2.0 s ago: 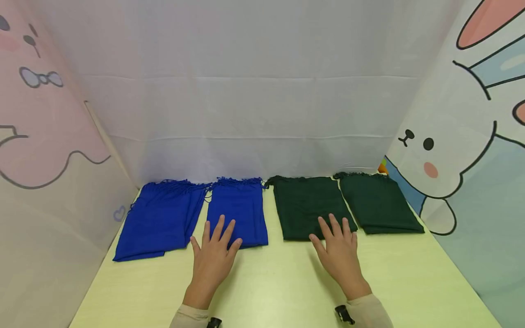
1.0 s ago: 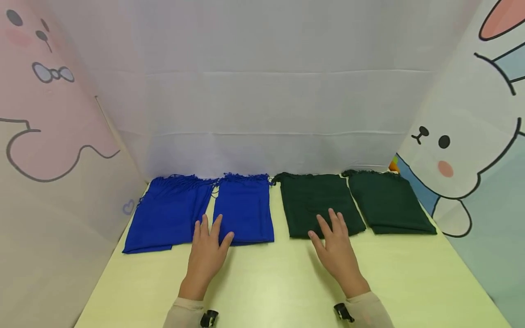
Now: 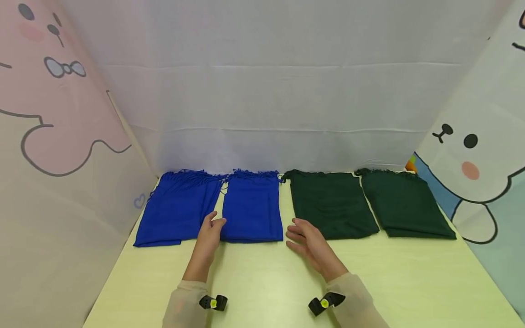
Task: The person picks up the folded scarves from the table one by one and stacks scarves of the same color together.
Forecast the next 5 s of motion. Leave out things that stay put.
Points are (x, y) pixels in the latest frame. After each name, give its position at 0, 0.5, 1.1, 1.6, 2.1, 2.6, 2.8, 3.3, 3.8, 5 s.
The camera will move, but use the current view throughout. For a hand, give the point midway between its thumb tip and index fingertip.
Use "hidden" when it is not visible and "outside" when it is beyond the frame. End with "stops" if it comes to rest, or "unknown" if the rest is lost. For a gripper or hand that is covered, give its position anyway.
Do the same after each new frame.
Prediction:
narrow folded blue scarf: (253, 207) (253, 207) (253, 206) (253, 202) (254, 200) (255, 205) (255, 207) (256, 209) (256, 216) (256, 227)
left hand: (218, 215) (223, 211) (227, 213) (227, 213) (228, 213) (230, 216) (233, 219) (235, 225) (236, 233) (205, 228)
right hand: (293, 221) (291, 218) (293, 232) (291, 237) (284, 226) (274, 217) (271, 223) (271, 227) (274, 235) (288, 230)

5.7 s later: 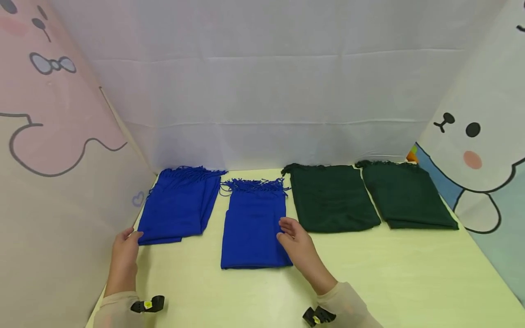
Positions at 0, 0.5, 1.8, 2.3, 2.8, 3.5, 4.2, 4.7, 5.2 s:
wide folded blue scarf: (179, 204) (180, 204) (182, 204) (184, 203) (184, 202) (183, 207) (185, 216) stops
left hand: (133, 228) (142, 230) (144, 216) (150, 212) (153, 213) (150, 225) (152, 233) (155, 233) (155, 228)
right hand: (277, 225) (263, 223) (210, 233) (206, 232) (206, 232) (206, 226) (205, 224) stops

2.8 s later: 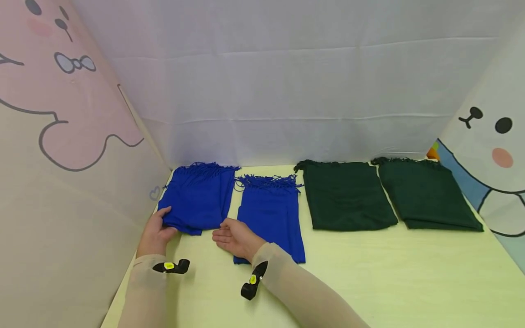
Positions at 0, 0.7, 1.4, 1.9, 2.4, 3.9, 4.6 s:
wide folded blue scarf: (198, 198) (197, 203) (199, 212) (199, 213) (199, 212) (212, 194) (255, 173)
left hand: (169, 208) (165, 219) (168, 227) (170, 227) (170, 223) (183, 187) (224, 160)
right hand: (219, 227) (219, 221) (218, 220) (219, 220) (218, 217) (239, 181) (277, 164)

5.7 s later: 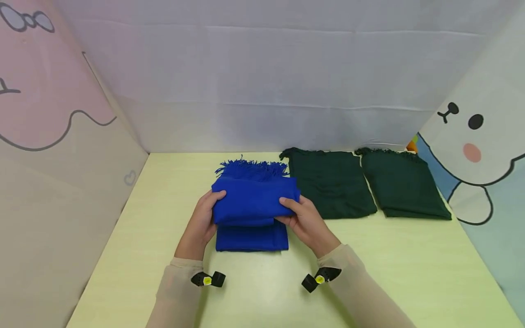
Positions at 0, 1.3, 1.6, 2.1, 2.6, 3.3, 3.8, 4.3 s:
wide folded blue scarf: (254, 194) (254, 213) stops
left hand: (225, 187) (220, 211) (282, 206) (295, 201) (301, 196) (312, 195) stops
right hand: (280, 193) (312, 229) (337, 228) (359, 226) (380, 223) (378, 222) (367, 222) (364, 212)

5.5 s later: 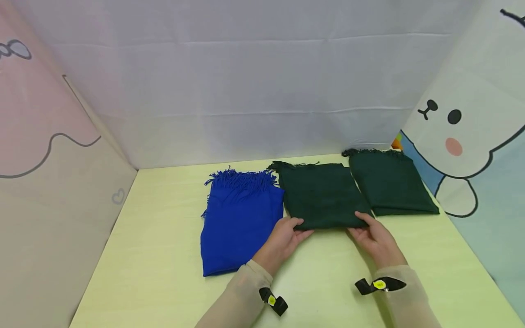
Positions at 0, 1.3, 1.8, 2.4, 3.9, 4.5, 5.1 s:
folded dark green scarf: (324, 195) (332, 217) (339, 219) stops
left hand: (301, 215) (302, 236) (299, 232) (329, 219) (367, 198) (372, 199) (375, 197)
right hand: (355, 210) (366, 234) (408, 233) (435, 236) (439, 226) (435, 217) (420, 211)

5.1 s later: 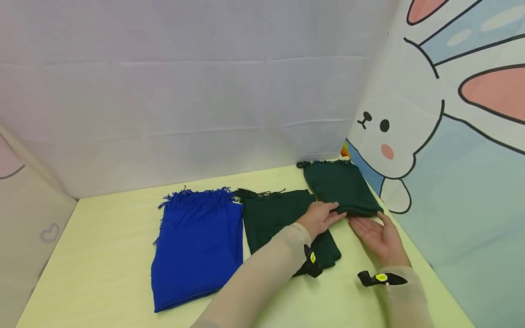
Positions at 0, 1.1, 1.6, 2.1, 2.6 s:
folded dark green scarf: (341, 189) (349, 195) (366, 198) (371, 191) hidden
left hand: (329, 202) (334, 202) (342, 193) (338, 186) unknown

